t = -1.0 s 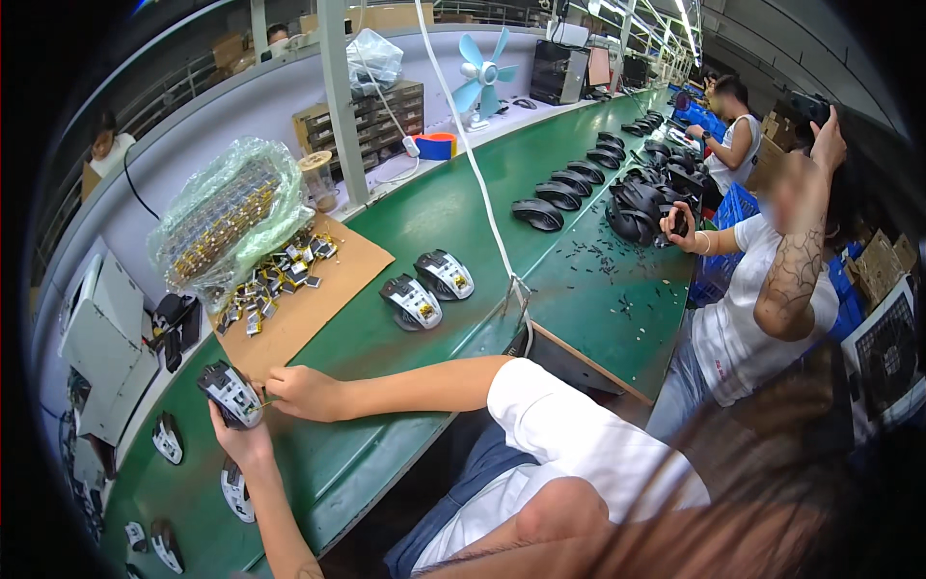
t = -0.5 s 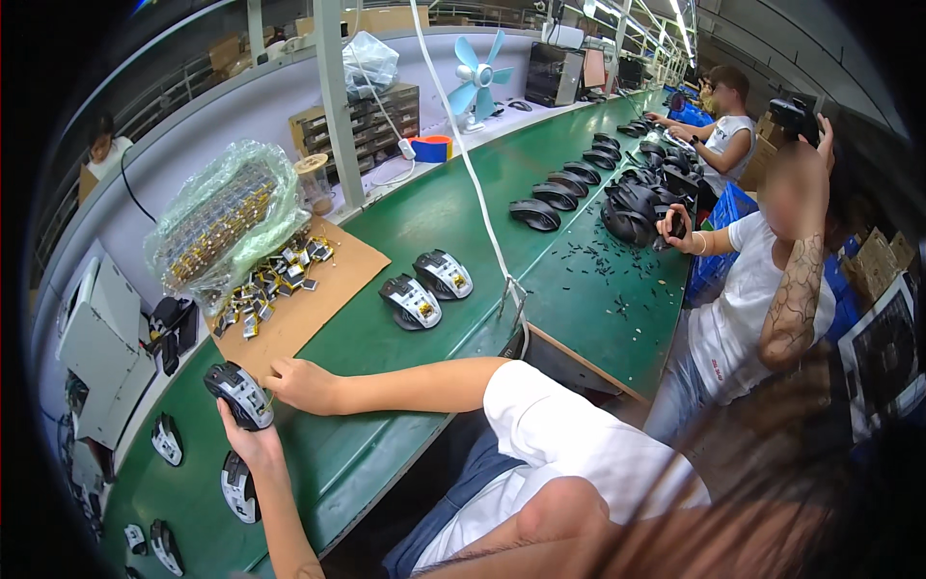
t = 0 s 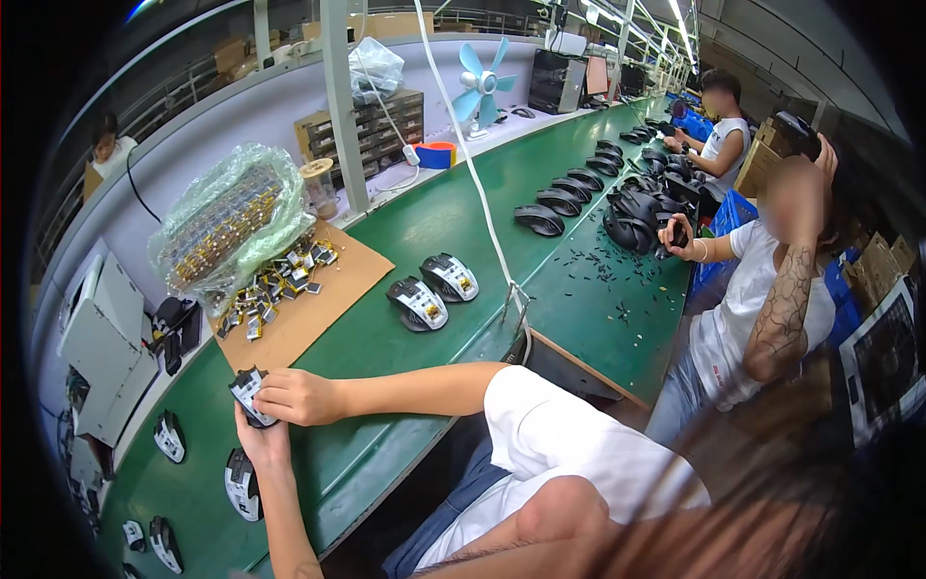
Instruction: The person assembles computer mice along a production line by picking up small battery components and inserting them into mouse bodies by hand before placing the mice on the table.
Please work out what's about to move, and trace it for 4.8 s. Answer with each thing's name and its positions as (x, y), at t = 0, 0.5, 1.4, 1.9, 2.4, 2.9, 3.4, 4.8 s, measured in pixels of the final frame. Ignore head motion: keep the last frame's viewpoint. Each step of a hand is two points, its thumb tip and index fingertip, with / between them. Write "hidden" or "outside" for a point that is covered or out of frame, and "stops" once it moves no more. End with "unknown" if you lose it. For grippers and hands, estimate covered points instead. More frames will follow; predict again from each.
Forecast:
black and white mouse body: (255, 397) (225, 412) (227, 430) (221, 436) (213, 455) (203, 456) (211, 456) (343, 414)
black and white mouse body: (243, 483) (243, 483) (243, 483) (243, 483) (243, 483) (243, 483) (243, 483) (261, 437)
left hand: (237, 399)/(245, 379) (235, 397)/(242, 381) (243, 386)/(242, 370) (232, 388)/(238, 369) (226, 399)/(231, 382) (217, 403)/(220, 384) (233, 394)/(233, 381) (272, 400)/(255, 423)
right hand: (279, 415)/(262, 403) (280, 423)/(265, 412) (282, 384)/(285, 375) (282, 398)/(281, 392) (282, 408)/(265, 409) (284, 420)/(259, 410) (290, 403)/(267, 401) (256, 287)/(257, 288)

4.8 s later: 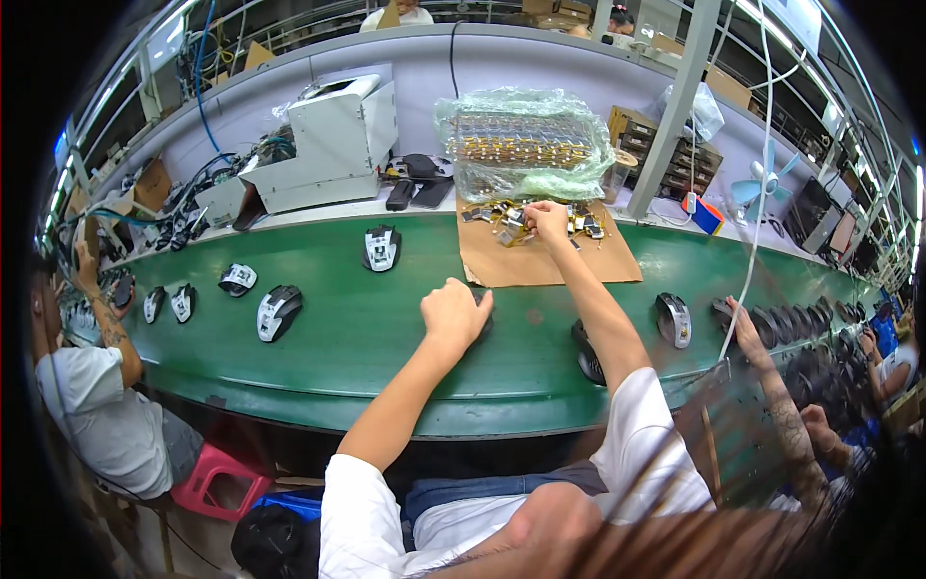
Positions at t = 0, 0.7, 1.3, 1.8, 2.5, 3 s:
black and white mouse body: (479, 314) (487, 282) (498, 285) stops
small silver and yellow battery: (527, 220) (563, 218) (519, 313) (516, 317) stops
left hand: (491, 296)/(455, 301) (461, 259)/(483, 255) (473, 268)/(503, 265) (475, 273)/(505, 270) (470, 270)/(502, 263) (462, 265)/(500, 255)
right hand: (523, 207)/(524, 209) (560, 207)/(562, 208) (512, 316)/(514, 312) (506, 322)/(509, 319) stops

